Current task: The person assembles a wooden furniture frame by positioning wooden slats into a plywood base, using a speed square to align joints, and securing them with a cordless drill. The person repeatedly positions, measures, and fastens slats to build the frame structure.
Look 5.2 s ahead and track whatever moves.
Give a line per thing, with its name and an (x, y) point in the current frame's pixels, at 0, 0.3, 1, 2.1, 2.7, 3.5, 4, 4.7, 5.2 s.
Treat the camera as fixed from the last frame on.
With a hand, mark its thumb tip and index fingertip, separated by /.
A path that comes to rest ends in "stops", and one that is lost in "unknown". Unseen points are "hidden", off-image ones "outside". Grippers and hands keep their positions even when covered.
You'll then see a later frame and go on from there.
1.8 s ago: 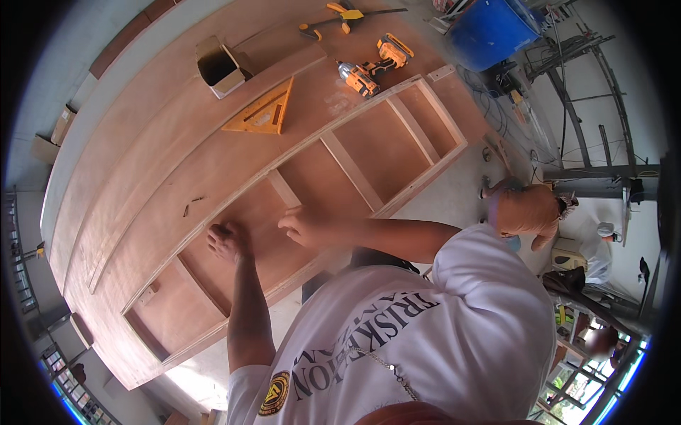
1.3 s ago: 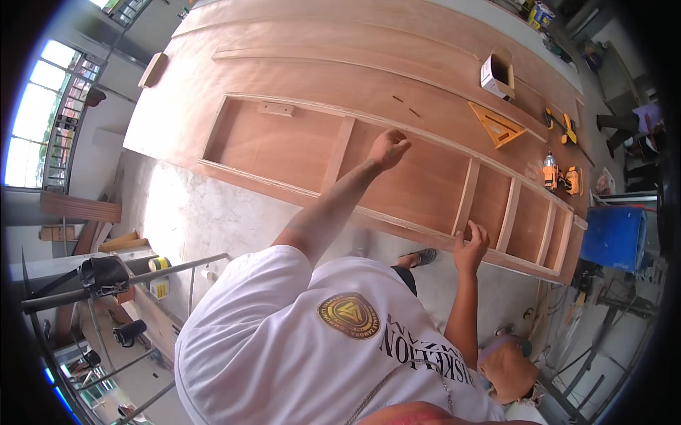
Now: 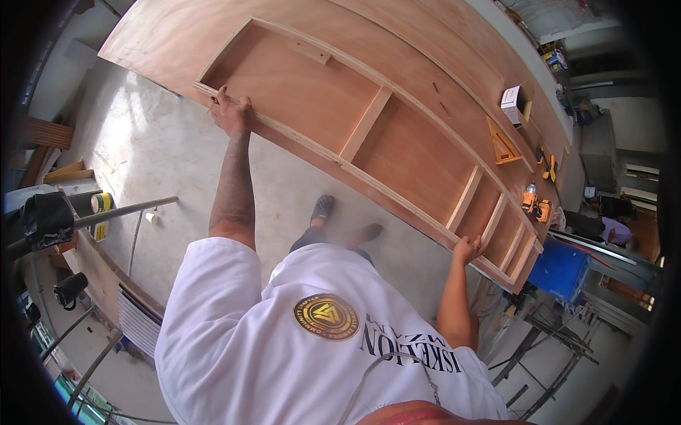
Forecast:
ladder-like wooden frame: (410, 152) (410, 149) (410, 149) (402, 160) (398, 155) (407, 156) (409, 159) (420, 163) (420, 163)
left hand: (241, 99)/(222, 86) (243, 98)/(223, 86) (243, 95)/(231, 85) (224, 86)/(213, 81) (225, 91)/(218, 86) (235, 100)/(224, 90) (266, 98)/(236, 81) (425, 210)/(443, 196) (465, 265)/(479, 258)
right hand: (466, 237)/(480, 234) (467, 236)/(476, 232) (468, 235)/(476, 229) (454, 230)/(472, 224) (456, 232)/(473, 226) (464, 237)/(475, 228) (463, 236)/(470, 228) (417, 299)/(422, 297) (394, 313)/(392, 311)

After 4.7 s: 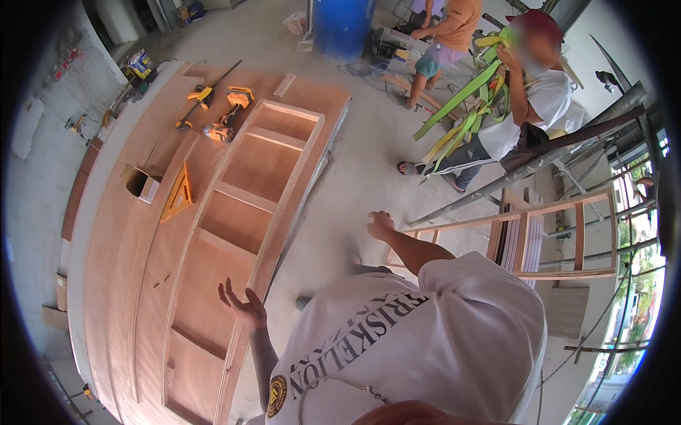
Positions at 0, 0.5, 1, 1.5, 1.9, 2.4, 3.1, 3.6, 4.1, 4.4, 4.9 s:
ladder-like wooden frame: (218, 276) (218, 276) (218, 276) (218, 276) (218, 276) (218, 276) (218, 276) (218, 276) (218, 276) (217, 295) (224, 285)
short wooden slat: hidden hidden hidden hidden hidden (294, 45) (245, 154) (266, 122) (189, 382) (186, 386) (187, 387)
left hand: (245, 291)/(227, 280) (294, 224)/(283, 209) (295, 276)/(281, 266) (195, 297)/(190, 294) (171, 263)/(166, 268) (172, 268)/(170, 269) (238, 354)/(234, 350) (225, 384)/(221, 380) (200, 390)/(196, 387) (195, 408)/(184, 415) (193, 411)/(192, 412)
right hand: (370, 226)/(370, 216) (399, 231)/(398, 233) (362, 196)/(362, 197) (354, 240)/(355, 235) (389, 245)/(389, 244) (355, 148)/(354, 143) (247, 161)/(262, 158) (262, 118)/(263, 123) (199, 370)/(202, 370) (198, 376)/(201, 377) (195, 377)/(200, 377)

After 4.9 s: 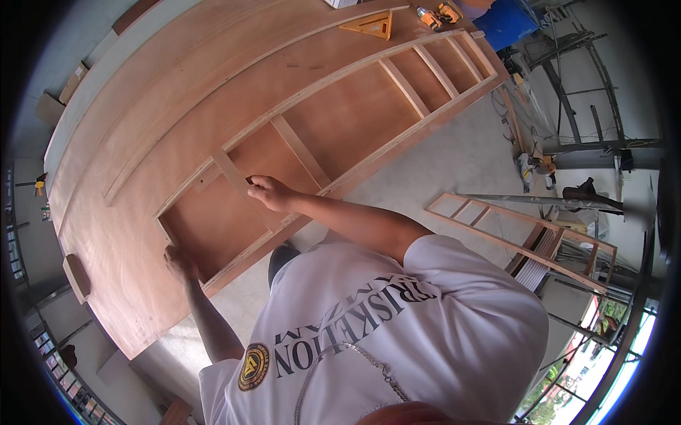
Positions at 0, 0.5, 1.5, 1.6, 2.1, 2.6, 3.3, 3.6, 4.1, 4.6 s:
ladder-like wooden frame: (346, 119) (346, 123) (337, 127) (334, 127) (332, 130) (323, 138) (318, 143) (314, 143) (295, 155) (295, 155)
short wooden slat: (247, 191) (251, 196) (253, 197) (254, 197) (252, 204) (255, 187) (248, 192) (246, 193) (242, 191) (241, 196)
left hand: (178, 246)/(173, 247) (174, 248)/(170, 249) (171, 253)/(164, 253) (170, 253)/(163, 254) (171, 252)/(162, 252) (170, 255)/(164, 255) (170, 255)/(164, 256) (172, 257)/(164, 258) (282, 244)/(270, 227) (284, 238)/(275, 237)
right hand: (248, 191)/(252, 194) (258, 192)/(256, 195) (259, 191)/(251, 190) (260, 193)/(254, 192) (255, 205)/(252, 193) (258, 188)/(256, 178) (253, 192)/(249, 180) (252, 193)/(247, 183) (252, 191)/(248, 185) (249, 193)/(247, 189)

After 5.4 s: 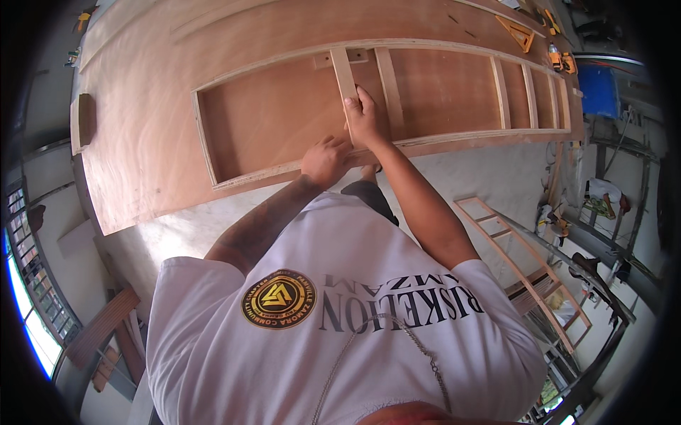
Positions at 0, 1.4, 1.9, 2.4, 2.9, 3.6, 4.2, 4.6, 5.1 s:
short wooden slat: (349, 98) (348, 100) (348, 98) (348, 95) (376, 92) (388, 90) stops
left hand: (353, 160)/(347, 153) (349, 139)/(338, 135) (346, 70)/(337, 88) (319, 62)/(306, 52) (319, 50)/(323, 46) (376, 45)/(371, 51) (369, 43)/(364, 44) (373, 110)/(364, 105) (397, 143)/(379, 142)
right hand: (346, 96)/(345, 91) (343, 108)/(360, 89) (343, 126)/(360, 93) (347, 132)/(363, 93) (371, 123)/(389, 87) (380, 123)/(392, 90) (375, 123)/(387, 93) (397, 140)/(394, 129) (395, 139)/(394, 132)

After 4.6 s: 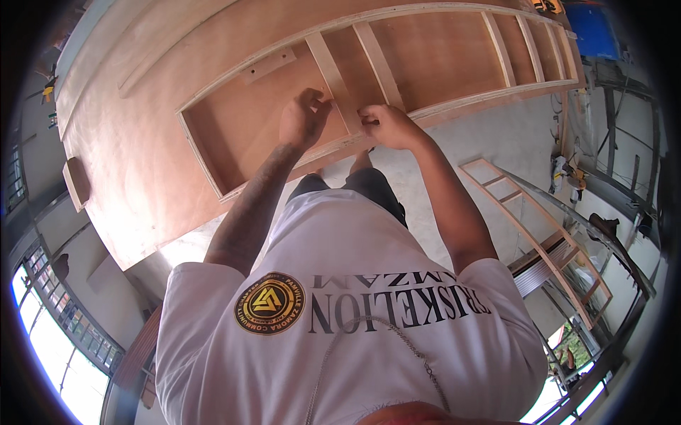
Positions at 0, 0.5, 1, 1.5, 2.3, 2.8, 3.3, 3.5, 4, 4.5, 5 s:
orange cordless drill: (546, 4) (546, 4) (546, 4) (546, 4) (546, 4) (546, 4) (541, 0) (537, 1) (541, 1) (557, 71) (487, 190)
thin drill bit: outside outside outside outside outside outside outside outside (434, 23) (446, 72) (455, 138)
left hand: (329, 103)/(320, 99) (362, 132)/(346, 134) (353, 132)/(343, 132) (350, 132)/(344, 128) (351, 128)/(342, 128) (338, 103)/(325, 100) (381, 4)/outside (384, 8)/(381, 5) outside (470, 58)/(469, 53) (446, 126)/(448, 128)
right hand: (362, 129)/(359, 116) (360, 129)/(360, 119) (361, 128)/(358, 116) (364, 126)/(359, 116) (361, 121)/(357, 106) (496, 55)/(502, 45) (544, 10)/(546, 1) (544, 9)/outside (545, 9)/outside (551, 80)/(550, 71) (469, 188)/(475, 174)

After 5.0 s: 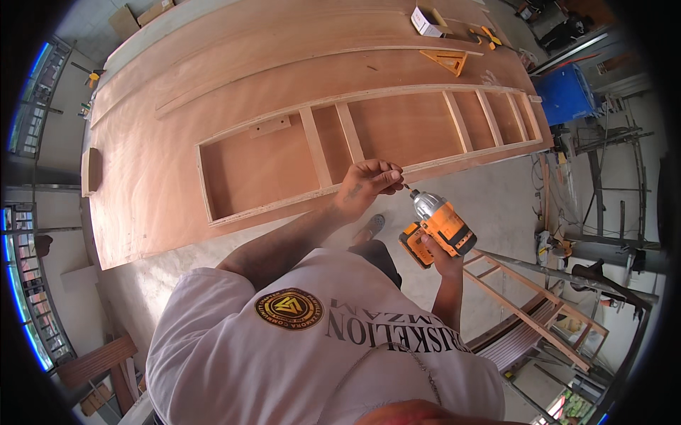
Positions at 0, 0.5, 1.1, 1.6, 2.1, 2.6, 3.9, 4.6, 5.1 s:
orange cordless drill: (437, 228) (404, 274) (360, 296) (343, 260) (333, 246) stops
thin drill bit: (404, 184) (364, 227) (343, 244) (338, 211) (332, 205) stops
left hand: (395, 172)/(398, 176) (364, 215)/(365, 227) (346, 239)/(344, 247) (341, 211)/(340, 216) (335, 203)/(333, 206) (334, 202)/(332, 205) (326, 180)/(338, 174) (329, 180)/(326, 172) (328, 181)/(325, 169)
right hand: (425, 236)/(431, 223) (383, 276)/(394, 254) (341, 293)/(353, 277) (331, 259)/(337, 248) (320, 246)/(329, 233) stops

